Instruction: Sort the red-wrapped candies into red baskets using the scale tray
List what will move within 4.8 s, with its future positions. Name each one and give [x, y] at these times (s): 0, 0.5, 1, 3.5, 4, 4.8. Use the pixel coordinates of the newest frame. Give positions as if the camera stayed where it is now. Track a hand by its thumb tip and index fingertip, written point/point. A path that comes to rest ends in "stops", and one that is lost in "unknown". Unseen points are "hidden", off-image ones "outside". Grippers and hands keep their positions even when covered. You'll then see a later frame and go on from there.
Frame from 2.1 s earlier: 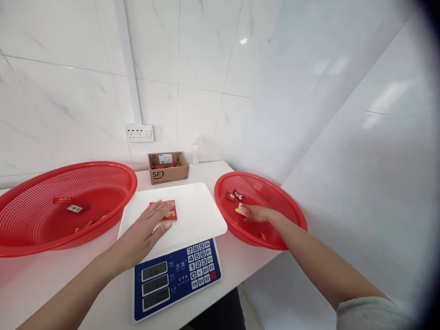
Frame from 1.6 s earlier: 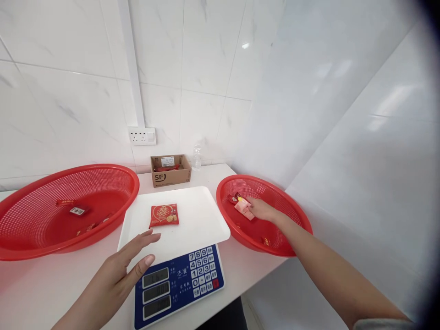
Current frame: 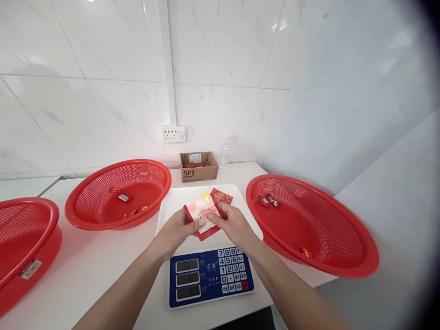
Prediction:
red square biscuit packet: [221, 197] [221, 197] [221, 197] [221, 197] [221, 197] [214, 204]
pink and white packet with red border: [203, 214] [201, 212] [194, 214] [191, 209] stops
small red candy with gold lettering: hidden hidden hidden [276, 202] [195, 251] [179, 244]
red candy with round white label: [263, 201] [263, 201] [263, 201] [279, 203] [209, 262] [228, 227]
left hand: [207, 217]/[208, 211] [206, 218]/[205, 228] [192, 222]/[179, 232] [177, 241]/[181, 235] [204, 241]/[204, 247] [190, 240]/[187, 245]
right hand: [206, 213]/[208, 216] [206, 214]/[205, 223] [234, 208]/[231, 213] [272, 201]/[273, 206] [200, 265]/[201, 254] [225, 216]/[218, 213]

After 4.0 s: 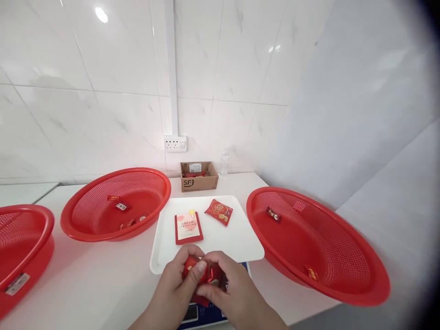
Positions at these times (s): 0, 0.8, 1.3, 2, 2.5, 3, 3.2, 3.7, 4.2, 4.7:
small red candy with gold lettering: [193, 268] [177, 260] [203, 266] [208, 250] [210, 240] [211, 232] stops
red candy with round white label: [208, 282] [228, 242] [228, 296] [228, 270] [250, 259] [249, 245] [233, 256] [206, 271] [197, 276] [193, 255]
left hand: [204, 258]/[203, 264] [189, 256]/[186, 261] [208, 263]/[211, 269] [203, 254]/[208, 248] [221, 252]/[214, 217] [228, 249]/[225, 222] [235, 263]/[236, 257] [212, 273]/[210, 270] [205, 273]/[204, 272] [187, 256]/[190, 254]
right hand: [199, 284]/[200, 271] [225, 230]/[218, 227] [209, 270]/[218, 282] [216, 247]/[224, 256] [238, 242]/[238, 247] [241, 242]/[238, 238] [232, 254]/[231, 250] [213, 265]/[221, 282] [206, 261]/[221, 283] [204, 245]/[214, 266]

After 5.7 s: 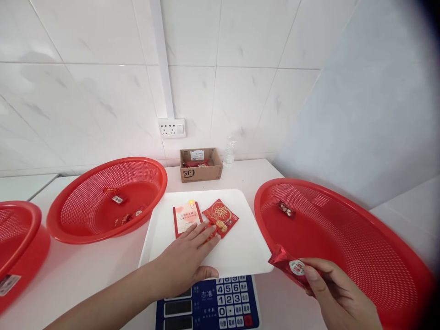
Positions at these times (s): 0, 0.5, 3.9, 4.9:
pink and white packet with red border: [187, 218] [184, 214] [185, 217] [109, 186]
small red candy with gold lettering: [206, 243] [204, 246] [198, 240] [198, 240]
red candy with round white label: [294, 268] hidden [281, 250] [274, 247]
red plastic basket with white sticker: [16, 242] [16, 242] [110, 193] [108, 189]
left hand: [221, 274]/[220, 238] [222, 240]/[216, 208] [110, 230]/[119, 217] [139, 196]/[147, 185]

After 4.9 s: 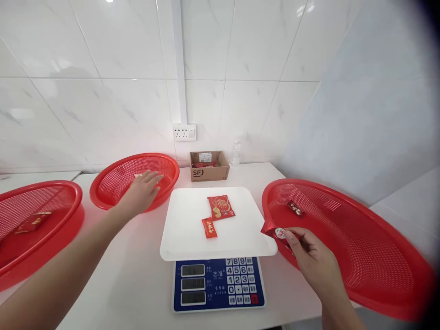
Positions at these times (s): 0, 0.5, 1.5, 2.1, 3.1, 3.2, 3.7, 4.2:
red square biscuit packet: [221, 207] [221, 207] [221, 207] [223, 207] [153, 193] [145, 191] stops
pink and white packet with red border: [140, 176] [136, 192] stops
small red candy with gold lettering: [209, 228] [188, 210] [153, 180] hidden hidden hidden hidden hidden
red candy with round white label: [278, 233] [278, 235] [279, 235] [277, 234] [276, 232] [269, 233] [209, 249] [196, 247]
left hand: [160, 187]/[165, 179] [201, 230]/[214, 233] [154, 179]/[156, 173] [208, 213]/[231, 211] [161, 186]/[164, 179] [179, 198]/[181, 192] [211, 245]/[202, 263] [199, 240]/[198, 258]
right hand: [285, 231]/[283, 233] [285, 231]/[282, 234] [286, 232]/[282, 236] [284, 231]/[280, 235] [282, 230]/[280, 234] [275, 230]/[274, 234] [213, 243]/[223, 262] [201, 240]/[218, 263]

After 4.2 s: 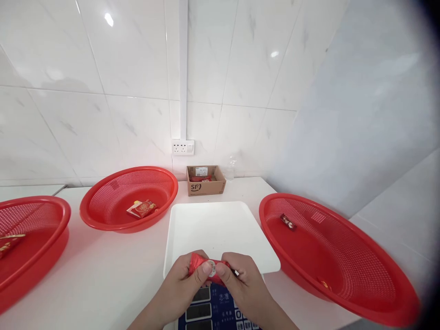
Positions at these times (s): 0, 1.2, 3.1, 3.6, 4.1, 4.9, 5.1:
red candy with round white label: [208, 268] [222, 241] [208, 217] stops
dark maroon wrapped candy: [288, 222] [288, 222] [288, 222] [285, 224] [303, 230] [364, 251] [360, 248]
small red candy with yellow mark: [326, 285] [326, 285] hidden hidden hidden [388, 293] [380, 290]
left hand: [212, 260]/[209, 279] [215, 244]/[206, 259] [195, 237]/[194, 222] [195, 238]/[197, 225] [191, 238]/[195, 225] [181, 229]/[182, 218] [179, 228]/[181, 218]
right hand: [215, 259]/[232, 283] [221, 237]/[221, 239] unknown

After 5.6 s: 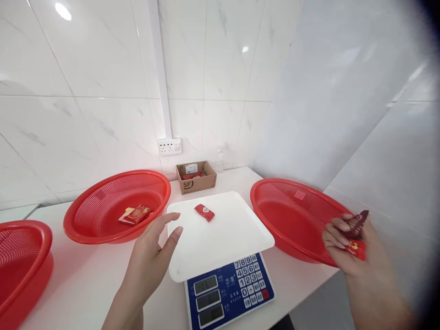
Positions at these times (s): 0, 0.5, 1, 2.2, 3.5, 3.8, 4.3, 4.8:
dark maroon wrapped candy: [355, 225] [347, 223] [282, 234] [232, 257] [336, 214] [339, 212] [329, 207] [302, 245]
small red candy with yellow mark: [355, 248] [347, 243] [297, 260] [263, 298] [347, 245] [348, 242] [344, 242] [343, 243]
left hand: [179, 226]/[179, 216] [181, 226]/[180, 217] [203, 242]/[204, 239] [222, 248]/[222, 261] [202, 236]/[200, 248] [198, 233]/[195, 244] [194, 232]/[193, 241] [195, 231]/[193, 241]
right hand: [356, 211]/[348, 218] [352, 208]/[337, 212] [282, 228]/[278, 225] [242, 259]/[244, 278] [337, 219]/[347, 225] [341, 213]/[349, 222] [336, 216]/[343, 220] [334, 227]/[338, 219]

